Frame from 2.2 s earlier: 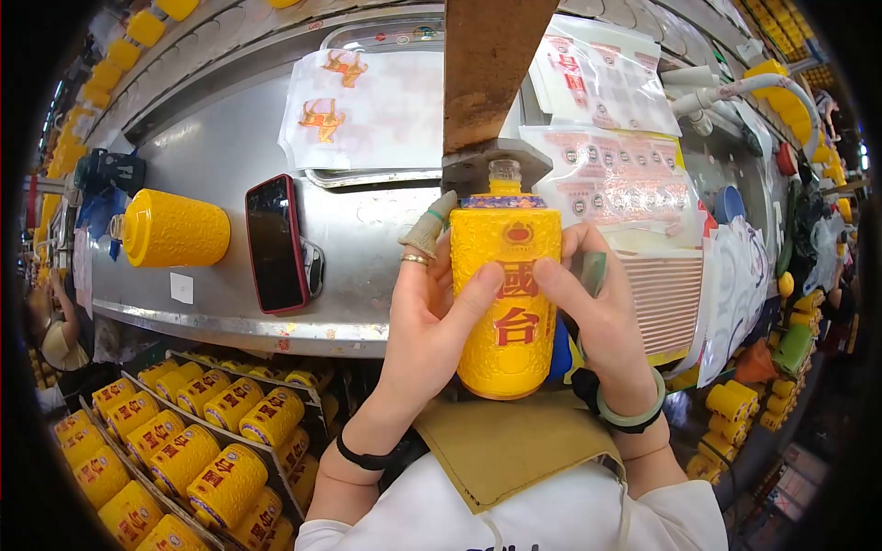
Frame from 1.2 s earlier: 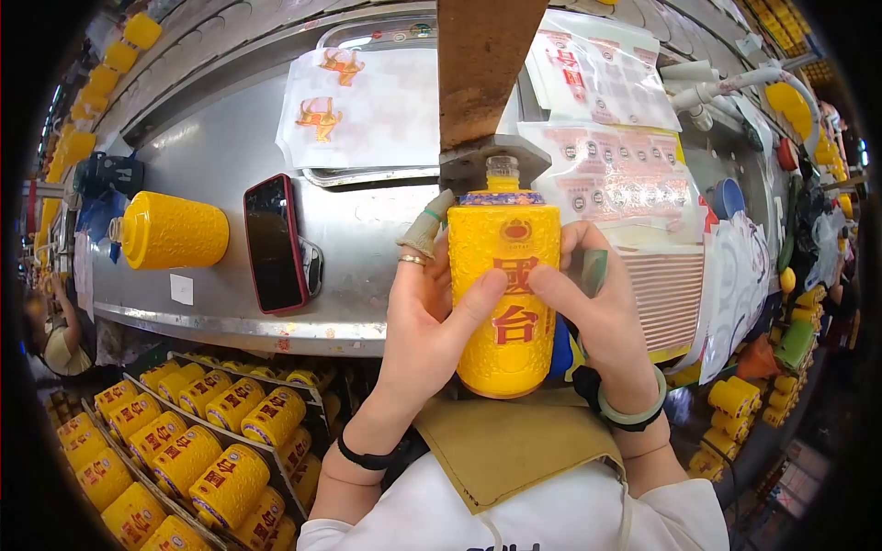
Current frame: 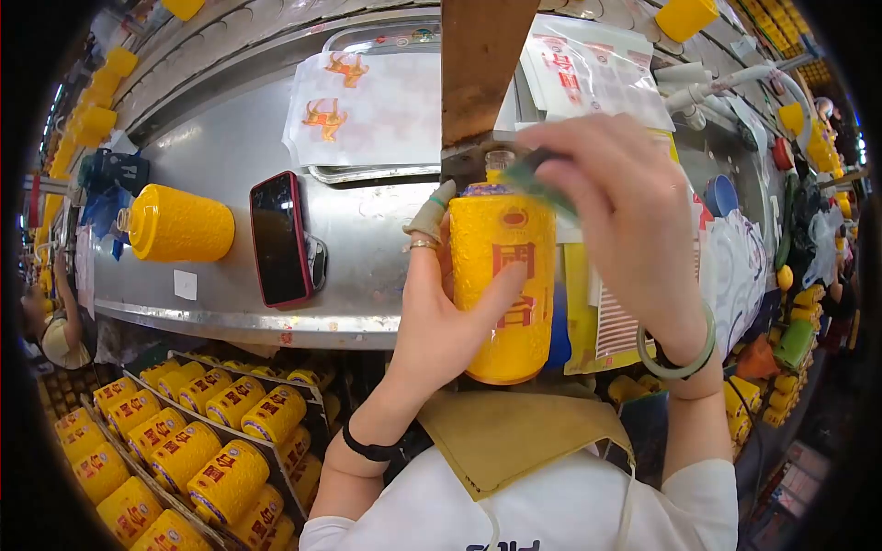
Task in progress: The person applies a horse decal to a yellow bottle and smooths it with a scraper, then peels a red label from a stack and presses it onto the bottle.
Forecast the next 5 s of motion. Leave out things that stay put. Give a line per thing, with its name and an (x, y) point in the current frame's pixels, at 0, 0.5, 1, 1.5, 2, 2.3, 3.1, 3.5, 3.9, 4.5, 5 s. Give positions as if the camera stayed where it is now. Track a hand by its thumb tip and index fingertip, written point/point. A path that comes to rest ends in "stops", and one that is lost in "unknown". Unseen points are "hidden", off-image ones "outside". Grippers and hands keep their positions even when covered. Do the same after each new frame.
yellow bottle with red characters: (503, 281) (503, 287) (503, 288) (502, 292) (508, 289) (514, 290) (517, 291) (508, 291) (503, 292) (507, 289) (552, 300)
green and black scraper: (540, 176) (581, 289) (574, 303) (536, 282) (544, 331) (624, 277) (603, 247) (594, 248) (560, 264) (539, 270) (582, 266)
left hand: (519, 270)/(466, 189) (492, 294)/(459, 224) (495, 296)/(453, 219) (476, 289)/(457, 221) (490, 278)/(471, 216) (533, 302)/(483, 217) (527, 306)/(488, 225) (497, 306)/(474, 220) (492, 308)/(473, 222) (392, 298)/(427, 238) (524, 391)/(471, 259)
right hand: (565, 164)/(542, 140) (531, 298)/(550, 224) (561, 282)/(561, 222) (589, 285)/(567, 273) (554, 377)/(541, 377) (633, 279)/(659, 232) (609, 248)/(616, 208) (609, 254)/(628, 204) (589, 271)/(579, 253) (551, 319)/(542, 315) (586, 262)/(604, 229)

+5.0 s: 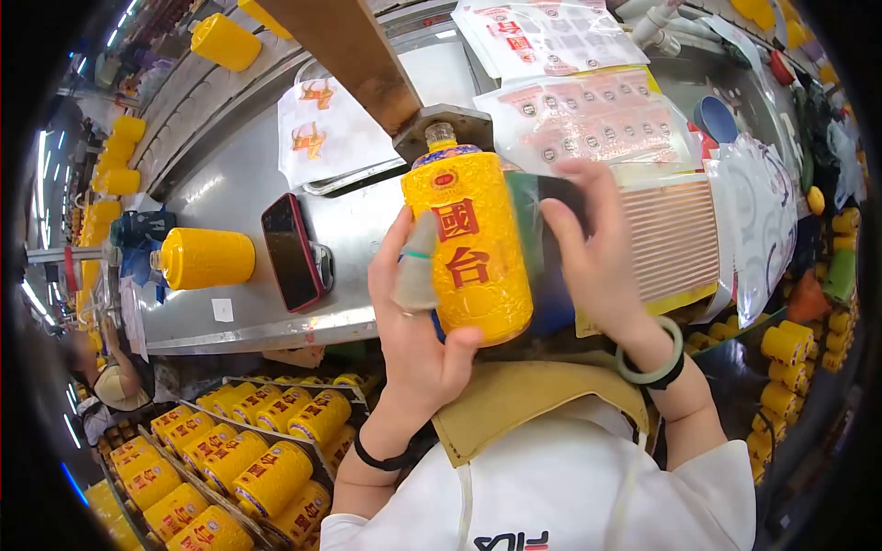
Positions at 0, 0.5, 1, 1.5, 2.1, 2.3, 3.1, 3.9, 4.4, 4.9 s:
yellow bottle with red characters: (467, 242) (468, 240) (467, 240) (452, 249) (438, 252) (438, 252) (451, 246) (457, 246) (465, 244) (466, 244)
green and black scraper: (546, 214) (528, 225) (526, 250) (443, 253) (416, 225) (408, 216) (580, 200) (548, 203) (562, 204) (555, 180)
left hand: (466, 342)/(402, 224) (517, 338)/(508, 272) (515, 333)/(507, 285) (475, 337)/(402, 240) (315, 335)/(339, 221) (296, 343)/(335, 222) (510, 323)/(456, 215) (520, 350)/(428, 251) (516, 333)/(490, 256) (506, 316)/(439, 247)
right hand: (547, 208)/(560, 171) (546, 231)/(530, 214) (549, 242)/(533, 232) (501, 268)/(472, 259) (443, 251)/(399, 221) (439, 259)/(421, 242) (594, 189)/(595, 141) (545, 201)/(557, 171) (567, 199)/(572, 167) (569, 190)/(555, 164)

